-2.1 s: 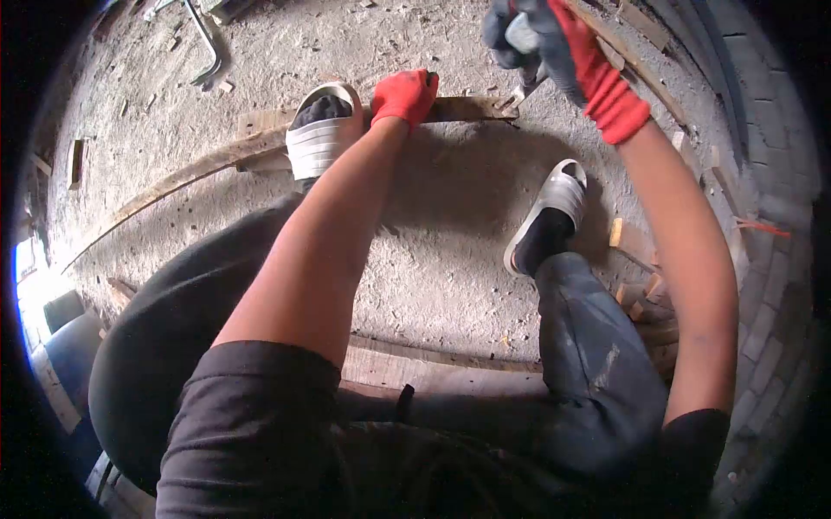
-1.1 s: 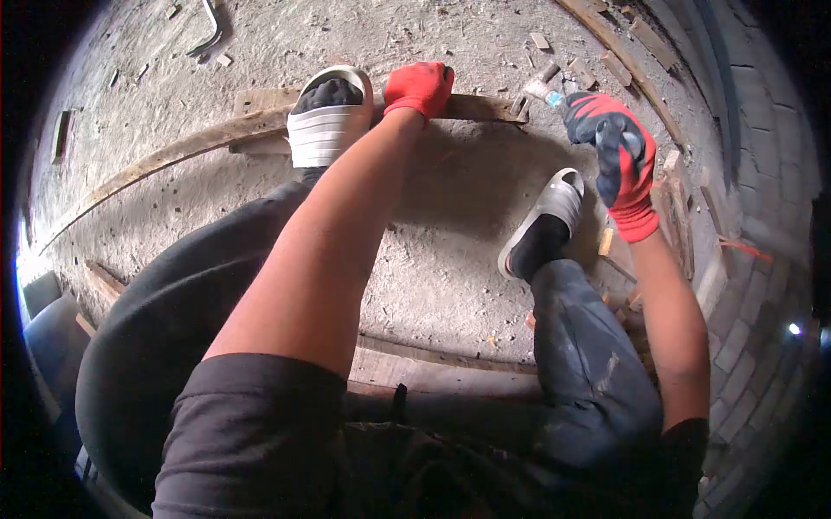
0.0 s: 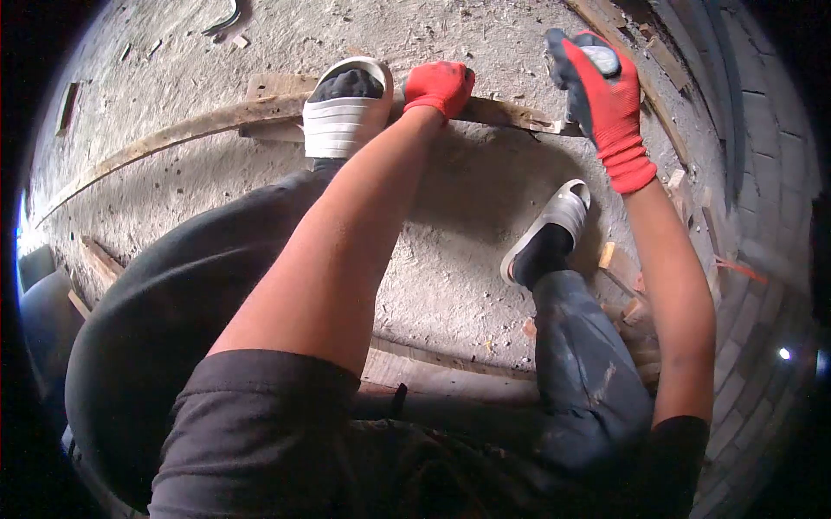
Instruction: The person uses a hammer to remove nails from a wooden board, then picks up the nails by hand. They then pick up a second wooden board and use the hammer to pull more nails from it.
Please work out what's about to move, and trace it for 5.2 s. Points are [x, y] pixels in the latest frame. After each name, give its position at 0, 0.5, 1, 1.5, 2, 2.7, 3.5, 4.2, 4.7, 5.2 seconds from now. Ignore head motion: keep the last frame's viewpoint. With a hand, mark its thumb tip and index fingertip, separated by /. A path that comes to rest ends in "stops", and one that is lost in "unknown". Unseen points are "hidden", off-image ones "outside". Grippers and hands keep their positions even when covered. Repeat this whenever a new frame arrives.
claw hammer with blue and black handle: [574, 101] [589, 99] [481, 58] [576, 112] [599, 102] [633, 128] [706, 189] [688, 194] [767, 359] [677, 428]
long narrow wooden board: [247, 113] [251, 113] [251, 113] [249, 112] [252, 115] [259, 119] [262, 120] [243, 111] stops
left hand: [471, 71]/[455, 77] [469, 71]/[455, 79] [462, 67]/[456, 73] [472, 71]/[454, 75] [472, 73]/[455, 77] [473, 68]/[454, 74] [469, 69]/[453, 76] [565, 184]/[563, 158] [573, 219]/[570, 215] [530, 329]/[514, 366]
right hand: [558, 37]/[564, 43] [604, 20]/[600, 27] [457, 45]/[480, 40] [604, 63]/[595, 63] [670, 75]/[662, 86] [715, 121]/[705, 135] [776, 212]/[767, 217] [786, 183]/[772, 189] unknown

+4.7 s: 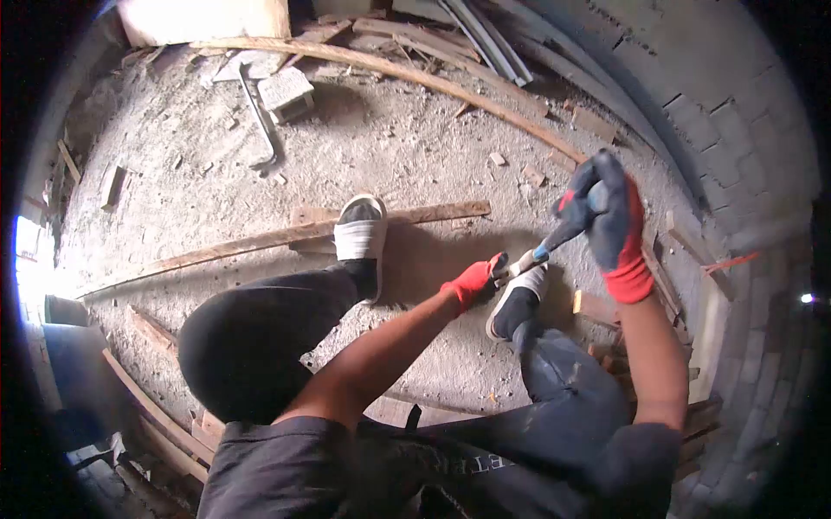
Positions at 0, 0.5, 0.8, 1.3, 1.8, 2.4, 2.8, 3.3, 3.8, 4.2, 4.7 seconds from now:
claw hammer with blue and black handle: [552, 241] [556, 318] [558, 338] [532, 393] [504, 386] [505, 391] [513, 389] [518, 378] stops
left hand: [503, 265]/[505, 265] [462, 306]/[466, 338] [423, 286]/[440, 305] [408, 286]/[463, 265] [409, 289]/[466, 268] [407, 289]/[468, 269] [413, 292]/[472, 271] stops
right hand: [595, 163]/[570, 191] [568, 238]/[562, 234] [581, 281]/[579, 275] [518, 379]/[513, 336] [479, 384]/[478, 340] [482, 388]/[477, 343] [488, 385]/[486, 341] [495, 371]/[495, 330] [497, 373]/[492, 331] [496, 377]/[492, 337] [494, 382]/[494, 343]

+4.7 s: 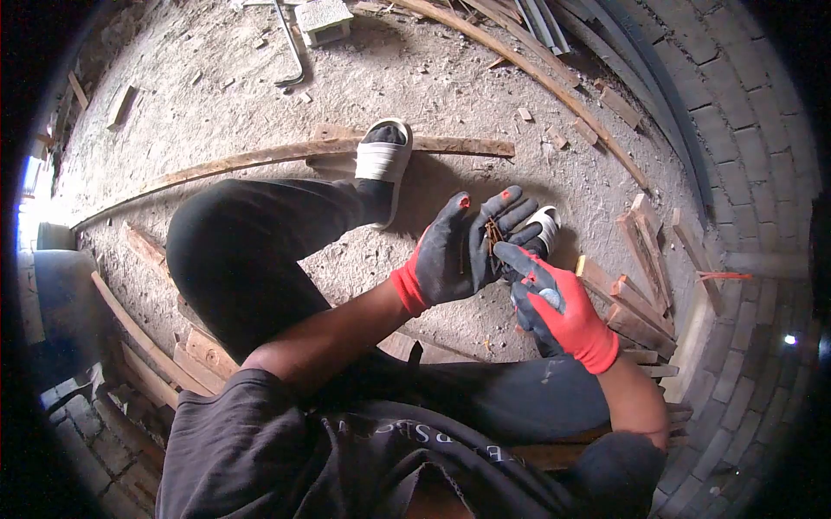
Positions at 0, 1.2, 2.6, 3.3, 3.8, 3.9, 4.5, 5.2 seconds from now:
claw hammer with blue and black handle: [545, 301] [546, 309] [558, 298] [596, 237] [641, 217] [631, 224] [574, 256] [518, 264]
left hand: [463, 187]/[519, 187] [467, 190]/[523, 196] [465, 189]/[521, 192] [458, 196]/[473, 226] [551, 462]/[556, 405] [530, 459]/[539, 401] [520, 458]/[537, 389] [419, 306]/[431, 256]
right hand: [524, 298]/[529, 256] [523, 306]/[529, 262] [548, 290]/[554, 251] [652, 206]/[633, 204] [666, 178]/[646, 172] [646, 182]/[625, 183] [535, 233]/[532, 237] [485, 236]/[489, 228]

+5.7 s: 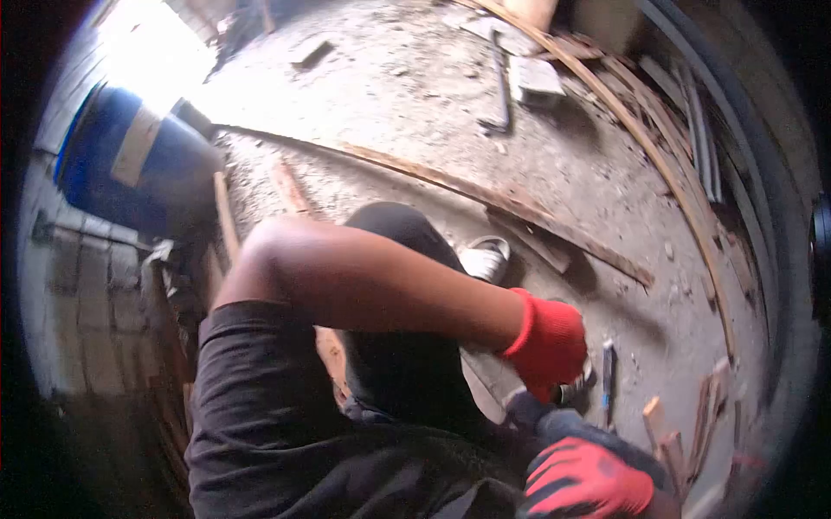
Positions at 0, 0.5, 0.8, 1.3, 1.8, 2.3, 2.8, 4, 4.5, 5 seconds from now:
long narrow wooden board: [448, 182] [448, 182] [448, 182] [448, 182] [526, 181] [517, 186] [509, 224] [491, 216] [517, 240] [592, 256]
left hand: [539, 393]/[548, 366] [516, 402]/[512, 389] [509, 410]/[514, 396] [511, 421]/[512, 413] [515, 406]/[508, 404] [514, 399]/[511, 395] [518, 373]/[508, 357] [422, 199]/[432, 218] [408, 193]/[421, 203] [474, 210]/[472, 196]
right hand: outside/[534, 509] outside/[595, 502] [626, 508]/[607, 487] [645, 330]/[654, 316] [601, 266]/[612, 234] [614, 260]/[620, 242] [645, 316]/[645, 316] [645, 326]/[644, 324] [654, 324]/[655, 323] [703, 353]/[706, 348]

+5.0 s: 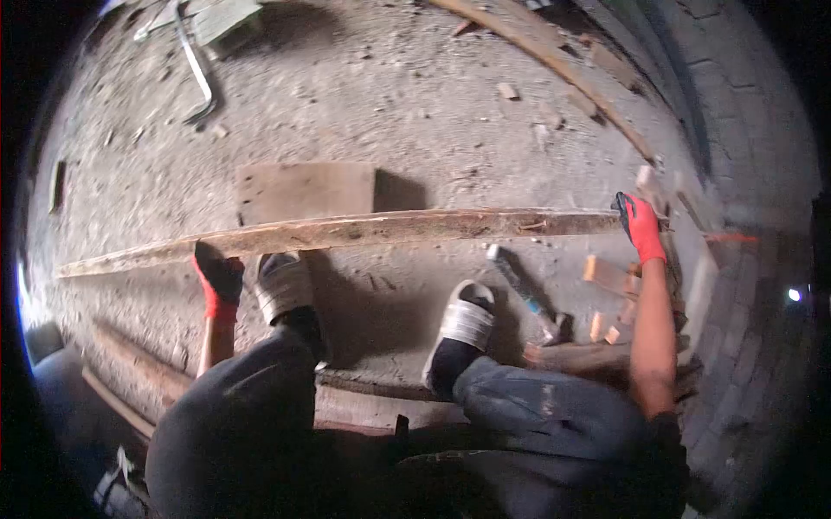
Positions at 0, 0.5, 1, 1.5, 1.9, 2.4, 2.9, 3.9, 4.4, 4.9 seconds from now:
long narrow wooden board: [364, 230] [412, 197] [515, 207] [458, 197] [337, 200] [279, 214] [374, 194] [378, 196] [373, 196] [366, 198]
left hand: [218, 250]/[207, 235] [316, 193]/[325, 199] [347, 223]/[349, 232] [263, 249]/[261, 231] [258, 251]/[250, 232] [313, 277]/[296, 262] [310, 281]/[295, 275] [312, 282]/[295, 268] [295, 269]/[290, 263] [301, 273]/[291, 263]
right hand: [627, 200]/[627, 191] [460, 277]/[477, 205] [496, 216]/[504, 180] [568, 228]/[581, 203] [497, 236]/[518, 184] [478, 214]/[476, 178] [609, 237]/[610, 213] [600, 232]/[608, 211] [594, 230]/[606, 211] [592, 232]/[607, 211]

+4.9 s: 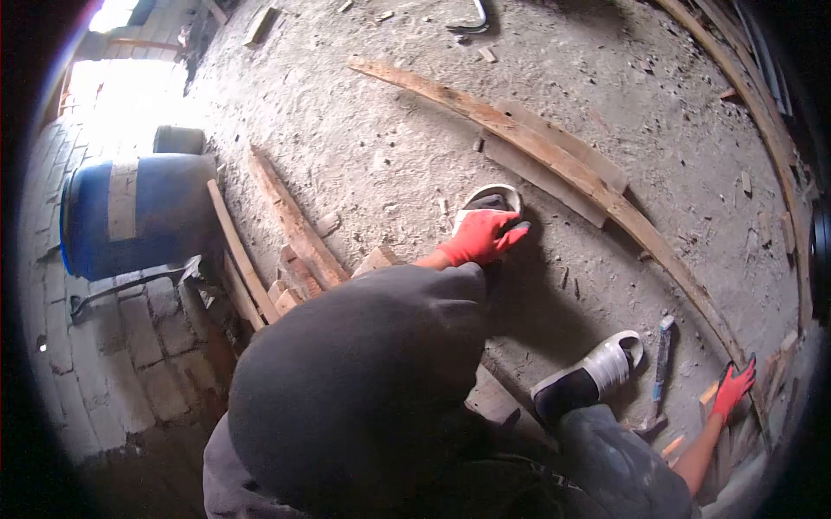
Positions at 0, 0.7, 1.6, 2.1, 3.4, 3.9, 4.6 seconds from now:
long narrow wooden board: [610, 202] [636, 235] [619, 225] [615, 223] [622, 233] [656, 260] [631, 234]
left hand: [522, 230]/[514, 215] [521, 228]/[514, 212] [522, 229]/[516, 213] [525, 231]/[518, 215] [493, 157]/[496, 138] stops
right hand: [735, 362]/[756, 353] [732, 365]/[755, 355] [676, 303]/[698, 279] [676, 302]/[698, 277] [691, 330]/[725, 319] [655, 332]/[685, 316] [697, 334]/[727, 320]

